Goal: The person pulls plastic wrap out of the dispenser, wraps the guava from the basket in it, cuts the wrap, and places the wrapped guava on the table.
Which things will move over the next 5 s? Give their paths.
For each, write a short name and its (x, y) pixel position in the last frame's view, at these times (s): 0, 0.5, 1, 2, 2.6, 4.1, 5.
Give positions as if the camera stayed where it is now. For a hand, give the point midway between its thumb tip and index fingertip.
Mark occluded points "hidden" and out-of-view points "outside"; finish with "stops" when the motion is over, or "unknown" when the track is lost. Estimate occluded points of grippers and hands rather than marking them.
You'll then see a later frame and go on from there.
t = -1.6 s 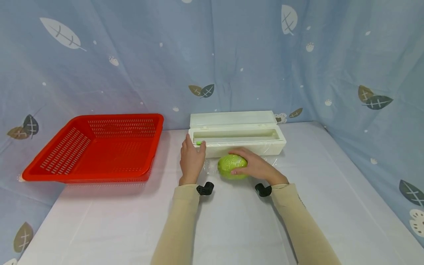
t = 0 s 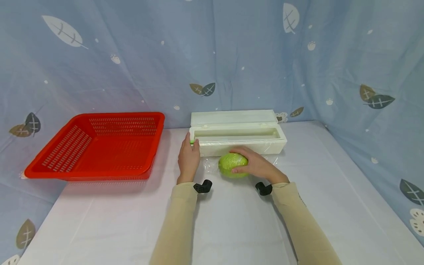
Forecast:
left hand: (190, 136) (186, 136) (185, 151) (200, 161) (204, 163) (214, 166) (215, 164)

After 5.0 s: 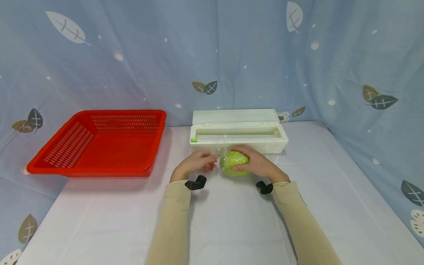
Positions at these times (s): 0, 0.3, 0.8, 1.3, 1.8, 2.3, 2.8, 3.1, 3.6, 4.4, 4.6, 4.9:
left hand: (216, 162) (224, 168) (226, 168) (222, 157) (221, 152) (227, 150) (235, 153) (237, 163) (236, 162) (223, 163) (223, 166) (223, 169)

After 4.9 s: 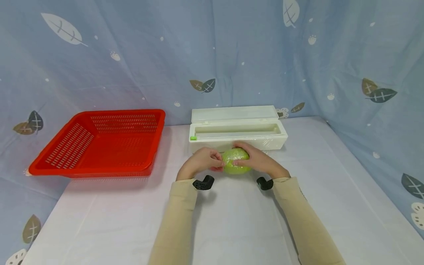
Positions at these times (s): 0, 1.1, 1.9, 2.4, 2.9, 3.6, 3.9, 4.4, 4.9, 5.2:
clear plastic wrap sheet: (240, 155) (242, 153) (247, 156) (252, 153) (250, 155) (244, 155) (243, 154) (239, 157) (234, 161) (232, 163)
left hand: (222, 166) (235, 151) (235, 152) (234, 153) stops
right hand: (231, 153) (231, 153) (257, 144) (279, 153) (264, 148) (257, 147) (254, 143) (242, 143) (230, 152) (225, 157)

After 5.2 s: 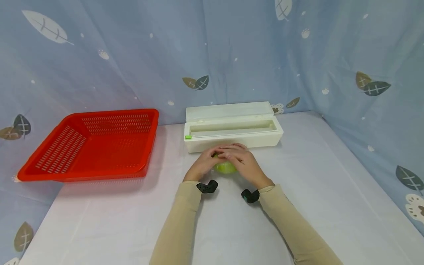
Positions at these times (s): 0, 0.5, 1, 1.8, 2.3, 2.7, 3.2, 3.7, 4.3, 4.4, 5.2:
clear plastic wrap sheet: (227, 162) (235, 158) (233, 157) (232, 158) (234, 156) (234, 158) (234, 157) (235, 156) (235, 158) stops
left hand: (227, 152) (232, 155) (233, 156) (232, 155) (233, 156) (233, 159) (230, 159) (229, 156) (232, 149) (233, 152) (234, 158)
right hand: (220, 156) (239, 137) (229, 146) (229, 155) (233, 156) (234, 159) (235, 158) (237, 155) (232, 148) stops

